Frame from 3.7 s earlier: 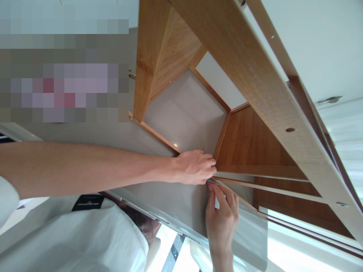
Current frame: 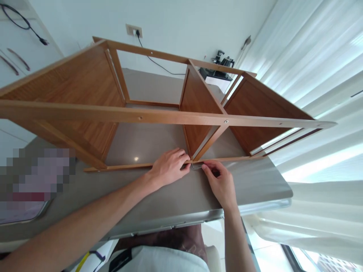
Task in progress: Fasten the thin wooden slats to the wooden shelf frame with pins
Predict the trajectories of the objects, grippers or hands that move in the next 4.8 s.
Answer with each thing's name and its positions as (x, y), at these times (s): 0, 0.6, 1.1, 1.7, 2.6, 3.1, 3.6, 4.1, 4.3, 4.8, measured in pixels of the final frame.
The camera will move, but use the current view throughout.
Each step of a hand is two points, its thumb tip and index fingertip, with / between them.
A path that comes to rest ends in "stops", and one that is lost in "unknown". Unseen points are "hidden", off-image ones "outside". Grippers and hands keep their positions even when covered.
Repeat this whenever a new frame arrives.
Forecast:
left hand: (188, 163)/(187, 164) (188, 164)/(187, 163) (188, 163)/(187, 163) (192, 169)/(188, 162) stops
right hand: (205, 164)/(204, 164) (204, 164)/(204, 164) (205, 167)/(207, 167) (202, 168)/(201, 168) (200, 168)/(198, 167) (204, 165)/(205, 166) (203, 166)/(201, 169) (203, 165)/(202, 169) (202, 167)/(201, 169) (197, 170)/(194, 167)

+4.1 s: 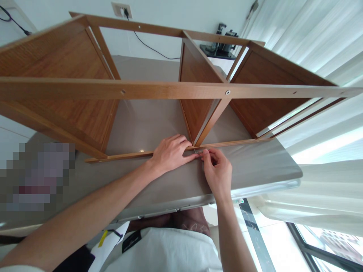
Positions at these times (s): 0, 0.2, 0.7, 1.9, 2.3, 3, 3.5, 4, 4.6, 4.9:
right hand: (205, 149)/(204, 154) (205, 151)/(204, 153) (199, 154)/(196, 152) (205, 151)/(204, 153) (201, 154)/(198, 152) (200, 151)/(199, 150) (200, 154)/(198, 152) (199, 154)/(197, 153) (203, 150)/(204, 153) (204, 149)/(204, 153)

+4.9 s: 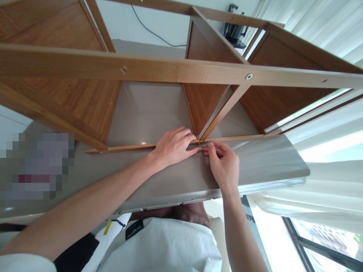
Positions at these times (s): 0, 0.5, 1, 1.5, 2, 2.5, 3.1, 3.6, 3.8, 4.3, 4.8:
right hand: (210, 143)/(209, 147) (210, 146)/(209, 150) (204, 150)/(201, 148) (203, 149)/(201, 147) (210, 144)/(209, 148) (208, 147)/(207, 149) (204, 149)/(202, 148) (206, 146)/(205, 146) (209, 143)/(209, 148) (209, 147)/(209, 149) (204, 150)/(202, 148)

